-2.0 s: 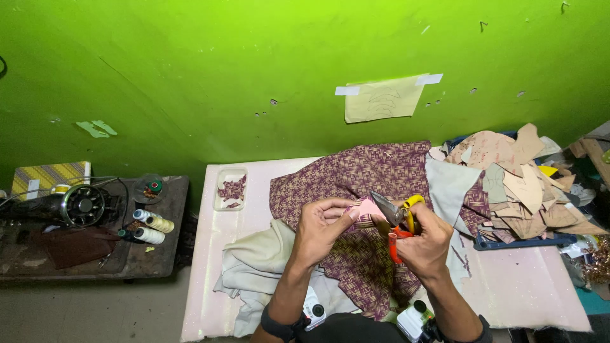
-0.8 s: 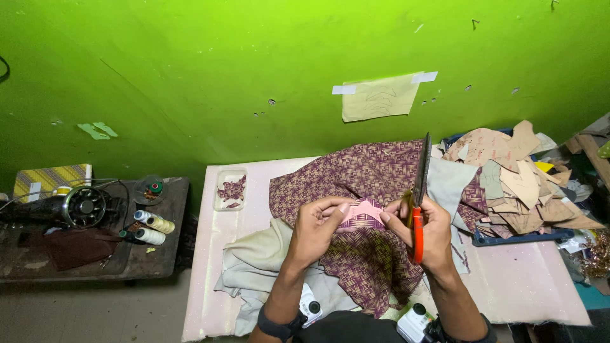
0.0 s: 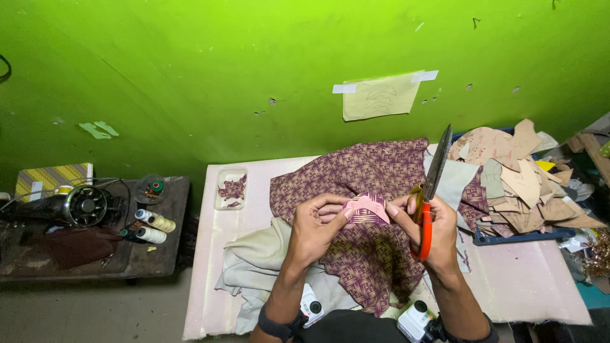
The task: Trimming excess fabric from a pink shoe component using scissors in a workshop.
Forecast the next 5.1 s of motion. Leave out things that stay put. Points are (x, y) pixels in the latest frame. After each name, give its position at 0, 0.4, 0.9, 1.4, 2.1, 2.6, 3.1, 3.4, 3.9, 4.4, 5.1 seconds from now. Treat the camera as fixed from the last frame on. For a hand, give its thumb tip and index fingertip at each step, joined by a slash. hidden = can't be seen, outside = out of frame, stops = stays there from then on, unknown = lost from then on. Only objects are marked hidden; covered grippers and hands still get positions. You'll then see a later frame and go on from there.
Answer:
scissors with orange and yellow handles: (428, 193) (416, 199) (418, 199) (418, 201) (413, 201) (413, 203) (374, 230) stops
pink shoe component with patterned fabric: (367, 209) (366, 212) (367, 213) (366, 213) (353, 198) (347, 194) (322, 185) stops
left hand: (351, 213)/(353, 202) (353, 213)/(356, 204) (353, 214)/(353, 204) (361, 216)/(362, 205) (362, 207)/(360, 196) (362, 207)/(357, 194) (337, 193)/(331, 181) (337, 191)/(331, 180) (339, 192)/(331, 180) (342, 194)/(334, 184) (342, 194)/(335, 183)
right hand: (393, 210)/(409, 212) (382, 216)/(400, 215) (384, 216)/(400, 215) (382, 217)/(399, 215) (377, 217)/(394, 218) (377, 219)/(393, 218) (377, 248)/(365, 247) (371, 251)/(361, 247) (366, 248)/(366, 242) (369, 251)/(366, 244) (372, 254)/(371, 253)

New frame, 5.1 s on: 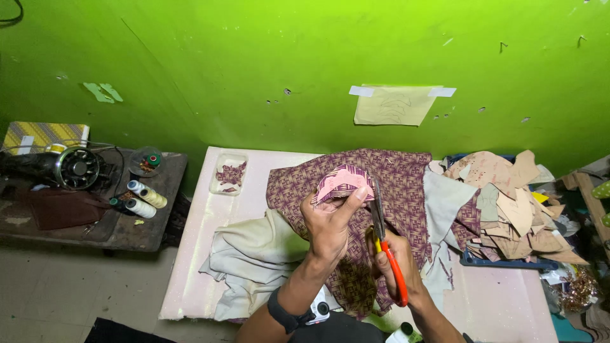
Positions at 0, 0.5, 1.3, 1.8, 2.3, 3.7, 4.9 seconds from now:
scissors with orange and yellow handles: (380, 234) (382, 235) (387, 239) (388, 240) (387, 240) (399, 240) (420, 229)
pink shoe component with patterned fabric: (344, 182) (348, 184) (348, 186) (349, 189) (351, 193) (347, 195) (361, 210)
left hand: (360, 193)/(355, 181) (362, 197)/(358, 185) (363, 202)/(362, 190) (364, 208)/(363, 195) (365, 205)/(366, 197) (360, 205)/(360, 197) (370, 220)/(372, 211)
right hand: (381, 256)/(375, 256) (387, 255)/(372, 254) (388, 262)/(388, 262) (386, 263)/(391, 264) (387, 263)/(386, 258) (396, 267)/(389, 258) (386, 240)/(397, 239)

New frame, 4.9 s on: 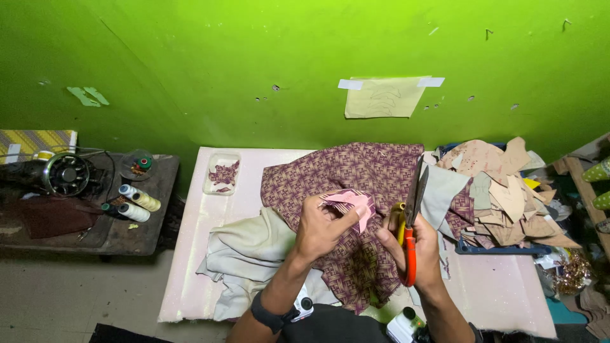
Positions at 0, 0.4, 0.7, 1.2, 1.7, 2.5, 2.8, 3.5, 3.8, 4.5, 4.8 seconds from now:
scissors with orange and yellow handles: (411, 218) (368, 245) (367, 242) (374, 232) (378, 235) (381, 240) (379, 239) (382, 237) stops
pink shoe component with patterned fabric: (352, 203) (318, 180) (320, 181) (338, 194) (341, 195) (341, 200) (343, 204) (349, 206) (353, 207) stops
left hand: (361, 212)/(363, 204) (329, 184)/(328, 179) (330, 186)/(329, 180) (350, 200)/(350, 193) (351, 204)/(352, 196) (351, 211)/(352, 206) (354, 213)/(354, 208) (362, 216)/(364, 208) (363, 215)/(366, 204) (366, 216)/(368, 209) (365, 216)/(366, 209)
right hand: (378, 231)/(389, 229) (367, 261)/(372, 262) (366, 258)/(373, 262) (373, 252)/(370, 251) (379, 256)/(383, 258) (378, 267)/(390, 258) (375, 271)/(385, 254) (379, 266)/(381, 250) (379, 264)/(378, 247) (378, 264)/(380, 250) (380, 263)/(387, 255)

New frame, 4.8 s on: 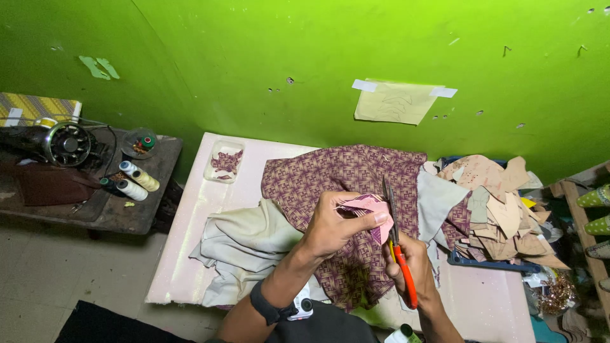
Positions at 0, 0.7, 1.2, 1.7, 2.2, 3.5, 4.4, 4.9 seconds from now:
scissors with orange and yellow handles: (396, 238) (430, 224) (434, 221) (394, 234) (382, 236) (389, 244) (390, 248) (393, 244)
pink shoe component with patterned fabric: (373, 209) (368, 223) (370, 215) (352, 193) (357, 199) (357, 207) stops
left hand: (380, 216)/(382, 210) (376, 235)/(377, 227) (380, 225)/(382, 216) (362, 200)/(364, 195) (369, 203)/(371, 198) (366, 215)/(365, 209) (361, 223)/(354, 216) (363, 218)/(362, 212)
right hand: (389, 265)/(392, 258) (389, 235)/(404, 232) (393, 230)/(408, 227) (390, 252)/(380, 249) (383, 251)/(369, 253) (388, 270)/(395, 264) (386, 281)/(407, 265) (382, 266)/(389, 253)

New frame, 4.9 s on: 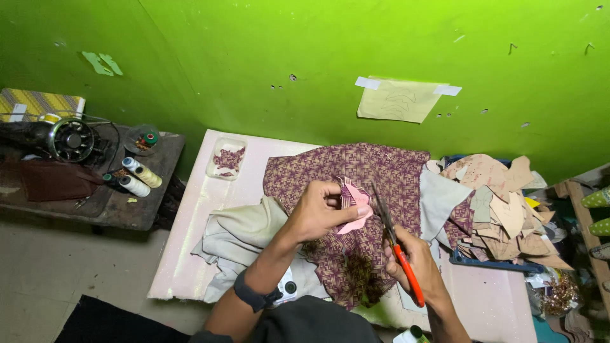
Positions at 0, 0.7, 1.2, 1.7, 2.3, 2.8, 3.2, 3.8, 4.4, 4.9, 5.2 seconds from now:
scissors with orange and yellow handles: (393, 239) (418, 224) (411, 234) (390, 273) (382, 280) (379, 283) (377, 282) (380, 282) (378, 281) (393, 276) (389, 253)
pink shoe component with patterned fabric: (356, 204) (364, 223) (360, 209) (347, 214) (354, 236) (352, 241) (352, 240) (353, 239) (357, 243) (346, 176) (346, 190)
left hand: (362, 213)/(362, 207) (371, 230)/(370, 222) (362, 211)/(363, 207) (345, 219)/(345, 208) (345, 245)/(333, 225) (344, 251)/(338, 241) (344, 250)/(335, 232) (347, 251)/(343, 245) (353, 251)/(346, 241) (349, 184)/(346, 182) (349, 194)/(344, 196)
right hand: (381, 260)/(388, 248) (381, 227)/(393, 227) (389, 244)/(392, 239) (402, 295)/(396, 288) (394, 303)/(383, 293) (392, 304)/(382, 295) (390, 303)/(386, 297) (394, 305)/(397, 298) (398, 308)/(395, 298) (404, 306)/(387, 283) (384, 267)/(389, 264)

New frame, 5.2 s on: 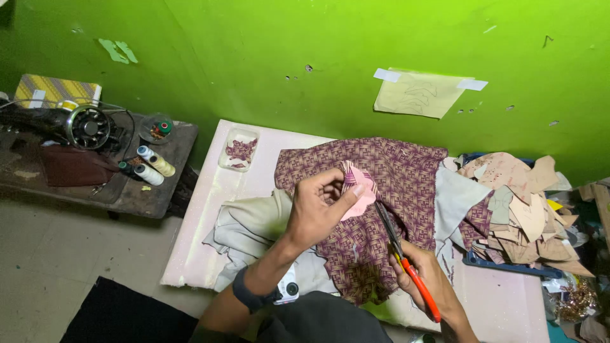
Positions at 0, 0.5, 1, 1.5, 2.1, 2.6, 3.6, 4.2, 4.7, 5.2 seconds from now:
scissors with orange and yellow handles: (398, 252) (400, 254) (399, 251) (401, 254) (400, 251) (401, 250) (397, 249) (398, 249) (402, 255) (418, 244)
pink shoe component with patterned fabric: (357, 188) (369, 208) (372, 213) (371, 215) (373, 217) (373, 217) (374, 218) (371, 217) (367, 220) (370, 227)
left hand: (361, 192)/(355, 194) (372, 212)/(371, 206) (374, 217)/(367, 213) (375, 219)/(378, 214) (377, 221)/(380, 216) (375, 220)/(381, 214) (376, 220)/(379, 215) (374, 220)/(377, 213) (372, 223)/(367, 219) (373, 231)/(369, 219)
right hand: (394, 266)/(398, 263) (398, 274)/(395, 263) (396, 281)/(400, 261) (391, 281)/(400, 252) (396, 282)/(396, 257) (399, 283)/(398, 257) (399, 279)/(388, 260) (399, 280)/(393, 263) (404, 287)/(408, 270) (392, 257)/(398, 246)

